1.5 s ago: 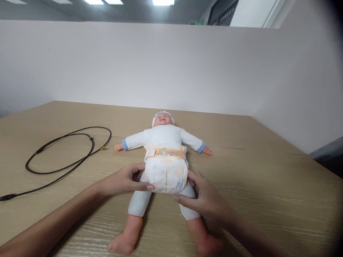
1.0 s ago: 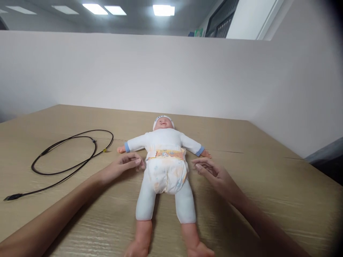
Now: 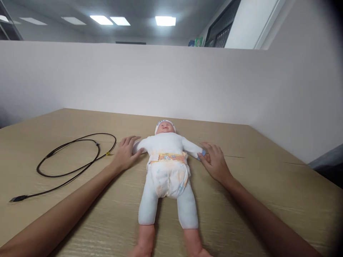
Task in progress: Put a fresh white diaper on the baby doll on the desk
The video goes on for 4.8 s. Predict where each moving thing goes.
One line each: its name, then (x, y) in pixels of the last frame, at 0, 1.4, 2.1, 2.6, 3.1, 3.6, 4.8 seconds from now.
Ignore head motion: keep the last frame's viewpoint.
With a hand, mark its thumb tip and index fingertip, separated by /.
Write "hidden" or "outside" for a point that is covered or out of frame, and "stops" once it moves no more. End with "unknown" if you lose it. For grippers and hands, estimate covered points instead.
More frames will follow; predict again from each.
baby doll in white outfit: (167, 149) hidden hidden outside outside outside outside
left hand: (143, 149)/(141, 139) outside outside outside outside outside outside
right hand: (199, 153)/(198, 143) outside unknown

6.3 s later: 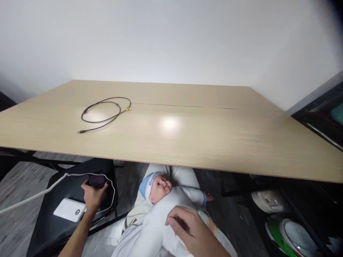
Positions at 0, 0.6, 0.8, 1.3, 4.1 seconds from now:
baby doll in white outfit: (170, 208) (170, 209) (170, 209) (170, 209) (173, 222)
white diaper with orange print: (215, 231) (215, 231) (215, 231) (215, 231) (201, 254)
black smartphone: (96, 181) (97, 181) (97, 181) (97, 181) (96, 189)
left hand: (108, 180)/(88, 179) (108, 180)/(90, 179) (108, 180)/(90, 178) (108, 180)/(89, 179) (106, 189)/(100, 198)
right hand: (169, 217)/(168, 228) (168, 217)/(167, 227) (168, 217)/(168, 228) (168, 217)/(168, 227) (192, 214)/(189, 226)

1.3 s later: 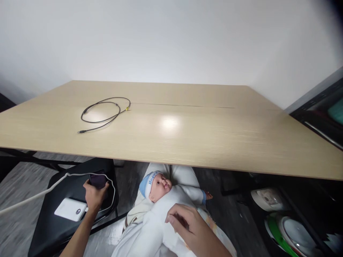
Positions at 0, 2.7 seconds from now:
baby doll in white outfit: (170, 207) (173, 219)
white diaper with orange print: (215, 230) (200, 251)
black smartphone: (98, 181) (97, 188)
left hand: (109, 180)/(90, 178) (106, 188)/(101, 198)
right hand: (168, 214)/(168, 225) (191, 212)/(188, 223)

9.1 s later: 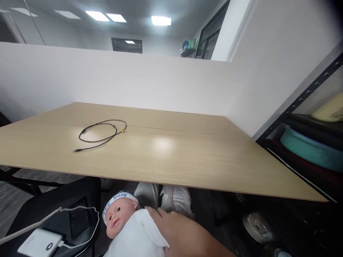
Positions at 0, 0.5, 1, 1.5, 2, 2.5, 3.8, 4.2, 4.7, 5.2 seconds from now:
baby doll in white outfit: (135, 239) (137, 242) (154, 236) (179, 209) (170, 171) (164, 148) (166, 127) stops
right hand: (166, 248)/(146, 212) (170, 252)/(147, 212) (189, 245)/(176, 203) (213, 190)/(209, 167) (195, 158)/(193, 154) (185, 144)/(185, 138) (181, 127)/(181, 124) (185, 131)/(187, 125) (187, 129)/(187, 125) (191, 130)/(192, 128)

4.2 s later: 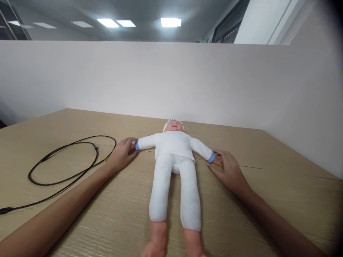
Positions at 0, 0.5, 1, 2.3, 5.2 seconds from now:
left hand: (138, 150)/(139, 141) (138, 146)/(139, 141) (134, 146)/(134, 143) (133, 162)/(129, 149) unknown
right hand: (208, 161)/(211, 151) (210, 157)/(210, 150) (217, 160)/(218, 155) (216, 181)/(223, 167) outside

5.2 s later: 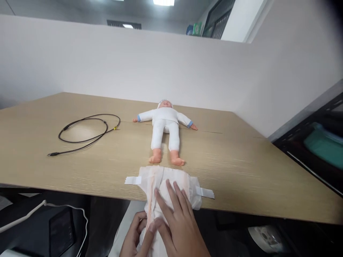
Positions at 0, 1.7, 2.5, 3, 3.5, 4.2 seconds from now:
baby doll in white outfit: (165, 120) (167, 119) (167, 110) stops
white diaper with orange print: (167, 203) (168, 180) (163, 161) (161, 153) (162, 148) (162, 146)
right hand: (156, 219)/(155, 190) (158, 188)/(151, 178) (154, 157)/(151, 144) (155, 133)/(153, 128) (157, 127)/(156, 124) (160, 141)/(157, 132)

